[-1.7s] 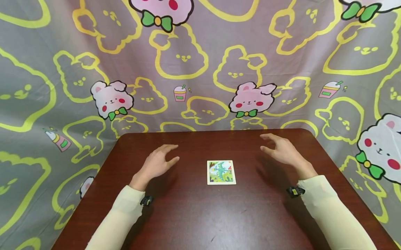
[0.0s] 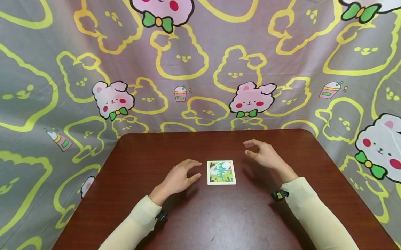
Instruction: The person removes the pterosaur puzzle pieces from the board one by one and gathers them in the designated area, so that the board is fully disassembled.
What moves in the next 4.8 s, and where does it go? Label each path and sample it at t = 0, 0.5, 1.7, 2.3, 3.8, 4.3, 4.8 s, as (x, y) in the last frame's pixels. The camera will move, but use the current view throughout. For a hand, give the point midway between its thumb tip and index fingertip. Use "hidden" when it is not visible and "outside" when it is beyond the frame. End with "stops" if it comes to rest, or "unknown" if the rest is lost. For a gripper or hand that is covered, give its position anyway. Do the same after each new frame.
left hand: (201, 170) (207, 175) (214, 184) (216, 187) stops
right hand: (244, 148) (239, 151) (227, 155) (221, 159) (215, 162) stops

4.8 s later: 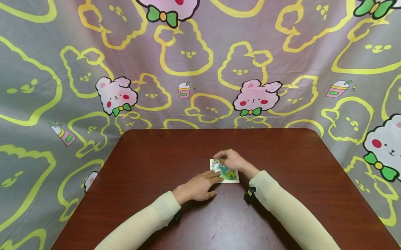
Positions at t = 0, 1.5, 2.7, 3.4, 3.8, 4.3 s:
brown, green and white corner puzzle piece: (216, 163) (216, 163) (218, 161) (225, 159) (233, 158) (241, 159)
right hand: (217, 160) (217, 160) (218, 159) (226, 157) (233, 156) (242, 157)

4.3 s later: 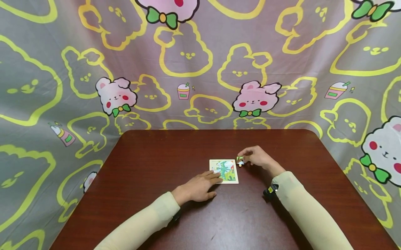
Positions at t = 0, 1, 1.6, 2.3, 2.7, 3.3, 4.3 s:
right hand: (241, 159) (242, 158) (234, 159) (225, 161) stops

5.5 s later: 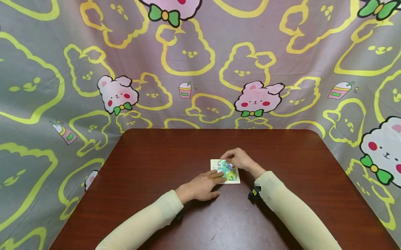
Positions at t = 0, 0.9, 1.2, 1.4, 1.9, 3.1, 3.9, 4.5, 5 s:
teal and white edge puzzle piece: (223, 162) (223, 163) (223, 162) (223, 162) (224, 162) (247, 159) (254, 162) stops
right hand: (224, 161) (224, 161) (224, 161) (224, 161) (224, 159) (247, 157) (255, 159) (254, 157) (245, 157)

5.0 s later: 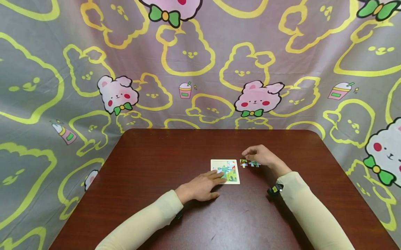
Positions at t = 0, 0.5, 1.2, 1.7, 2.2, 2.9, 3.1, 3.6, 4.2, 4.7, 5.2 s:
white and red corner puzzle piece: (232, 165) (232, 165) (232, 165) (232, 165) (232, 165) (232, 165) (231, 165) (230, 164) (233, 162) (236, 162) (243, 161)
right hand: (245, 157) (237, 160) (233, 161) (231, 161) (227, 163) (229, 160) (231, 160) (230, 161) (232, 160) (237, 159) (244, 157)

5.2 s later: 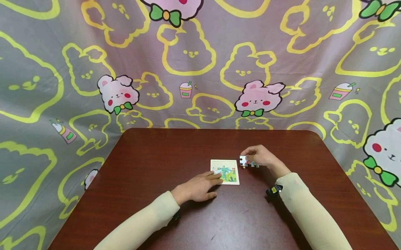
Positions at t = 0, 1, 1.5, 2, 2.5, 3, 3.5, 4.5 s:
white and red corner puzzle piece: (244, 160) (262, 160) (266, 162) stops
right hand: (244, 157) (262, 157) (266, 160) (268, 160) (262, 158) (247, 158) (237, 160) (222, 165)

